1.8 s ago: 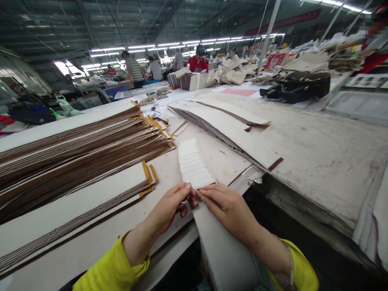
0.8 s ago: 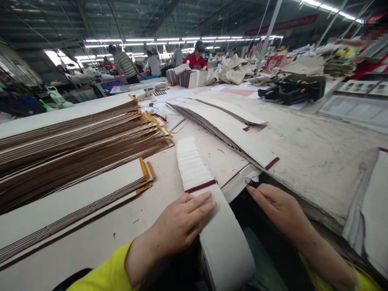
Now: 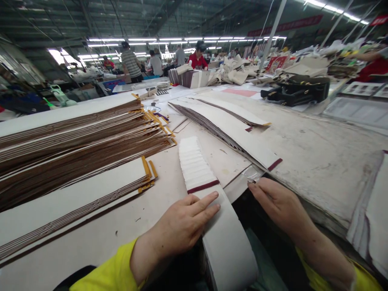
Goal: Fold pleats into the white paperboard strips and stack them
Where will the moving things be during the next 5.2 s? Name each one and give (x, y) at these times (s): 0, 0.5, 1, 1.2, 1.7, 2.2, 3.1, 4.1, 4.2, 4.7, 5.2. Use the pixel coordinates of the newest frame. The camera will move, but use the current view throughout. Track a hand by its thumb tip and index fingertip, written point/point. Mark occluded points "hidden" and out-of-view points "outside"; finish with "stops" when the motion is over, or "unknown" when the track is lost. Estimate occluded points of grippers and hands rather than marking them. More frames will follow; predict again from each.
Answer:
white paperboard strips with maroon ends: (226, 238) (226, 242) (227, 243) (227, 244) (227, 244) (227, 244) (223, 248) (222, 249) (222, 248) (225, 249) (225, 246)
left hand: (201, 222)/(219, 208) (202, 224)/(222, 208) (203, 224)/(223, 209) (203, 223)/(223, 207) (201, 222)/(219, 201) (202, 221)/(219, 200) (187, 180)/(192, 179) (205, 185)/(211, 183) (204, 184)/(211, 181) (208, 181)/(214, 184) (205, 187)/(216, 185)
right hand: (248, 188)/(255, 199) (213, 203)/(211, 203) (215, 186)/(217, 200) (215, 189)/(216, 198) (215, 204)/(221, 213) (224, 197)/(227, 214) (209, 199)/(201, 191) (212, 203)/(205, 193) (212, 204)/(206, 194) (212, 202)/(206, 192) (215, 195)/(215, 177)

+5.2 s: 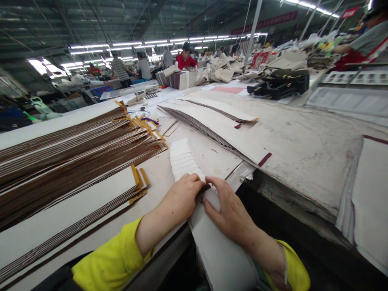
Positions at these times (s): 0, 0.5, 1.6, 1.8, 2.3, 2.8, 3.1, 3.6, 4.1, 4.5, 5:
left hand: (196, 192)/(207, 188) (199, 195)/(204, 188) (183, 208)/(186, 197) (182, 209)/(183, 198) (171, 203)/(177, 202) (183, 196)/(177, 205) (179, 186)/(173, 194) (186, 183)/(186, 174) (197, 181)/(200, 173) (198, 180)/(202, 180) (199, 185)/(204, 186)
right hand: (207, 199)/(205, 181) (204, 196)/(199, 176) (191, 198)/(187, 196) (190, 200)/(182, 199) (186, 202)/(182, 202) (188, 206)/(182, 200) (189, 204)/(182, 199) (192, 204)/(183, 197) (194, 203)/(188, 201) (198, 200)/(193, 197) (205, 190)/(203, 179)

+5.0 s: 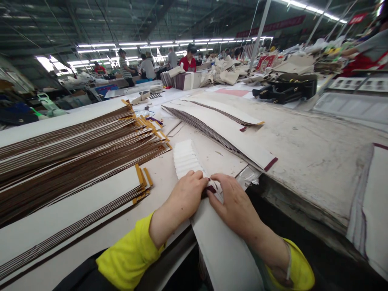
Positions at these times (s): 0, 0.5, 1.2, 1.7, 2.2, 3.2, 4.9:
white paperboard strips with maroon ends: (224, 251) (218, 257) (214, 252) (212, 253) (211, 250) (213, 250) (377, 198)
left hand: (204, 187)/(208, 188) (192, 191)/(195, 184) (189, 192)/(195, 189) (183, 196)/(188, 191) (174, 203)/(186, 194) (200, 201)/(191, 191) (193, 205)/(198, 197)
right hand: (210, 192)/(209, 181) (205, 188)/(200, 181) (201, 189)/(195, 190) (201, 193)/(187, 192) (203, 192)/(192, 190) (206, 182)/(210, 189) (300, 186)/(282, 178)

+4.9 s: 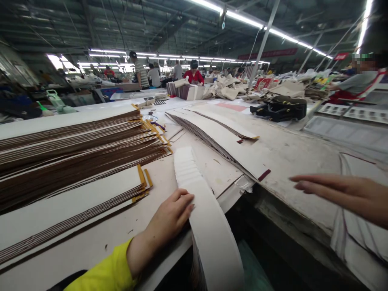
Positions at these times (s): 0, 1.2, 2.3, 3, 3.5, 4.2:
white paperboard strips with maroon ends: (215, 238) (212, 253) (215, 263) (217, 264) (218, 260) (212, 260)
left hand: (191, 206)/(196, 199) (192, 218)/(182, 223) (198, 198)/(202, 193) (202, 205)/(208, 200) (203, 204)/(205, 202) (189, 210)/(189, 201)
right hand: (287, 193)/(273, 186) (206, 220)/(209, 191) (207, 222)/(196, 213) (212, 213)/(206, 205) (211, 202)/(203, 185) (196, 204)/(189, 199)

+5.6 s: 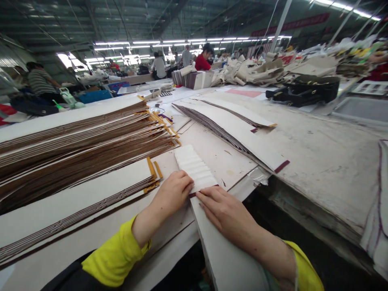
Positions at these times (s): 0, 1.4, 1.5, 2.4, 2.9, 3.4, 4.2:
white paperboard strips with maroon ends: (226, 254) (225, 251) (226, 251) (228, 242) (225, 247) (225, 242) (223, 244)
left hand: (193, 185)/(195, 187) (208, 183)/(214, 180) (209, 183)/(214, 182) (211, 187)/(217, 186) (200, 197)/(198, 186) (199, 197)/(198, 193) (190, 202)/(193, 192)
right hand: (204, 205)/(195, 198) (206, 203)/(201, 202) (208, 203)/(202, 201) (213, 190)/(212, 175) (206, 191)/(203, 182) (204, 193)/(200, 191) (199, 197)/(193, 194)

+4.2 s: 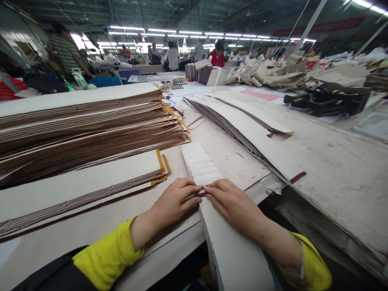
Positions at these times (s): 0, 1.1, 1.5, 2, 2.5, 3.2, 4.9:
white paperboard strips with maroon ends: (235, 249) (235, 251) (233, 248) (233, 249) (234, 254) (237, 254) outside
left hand: (201, 200)/(204, 189) (209, 197)/(205, 197) (207, 197)/(202, 199) (207, 197)/(202, 199) (207, 191)/(205, 195) (209, 187)/(207, 191) (211, 204)/(213, 203)
right hand: (210, 196)/(203, 191) (215, 194)/(210, 181) (209, 189)/(203, 187) (208, 191)/(201, 189) (211, 198)/(200, 191) (220, 194)/(229, 167) unknown

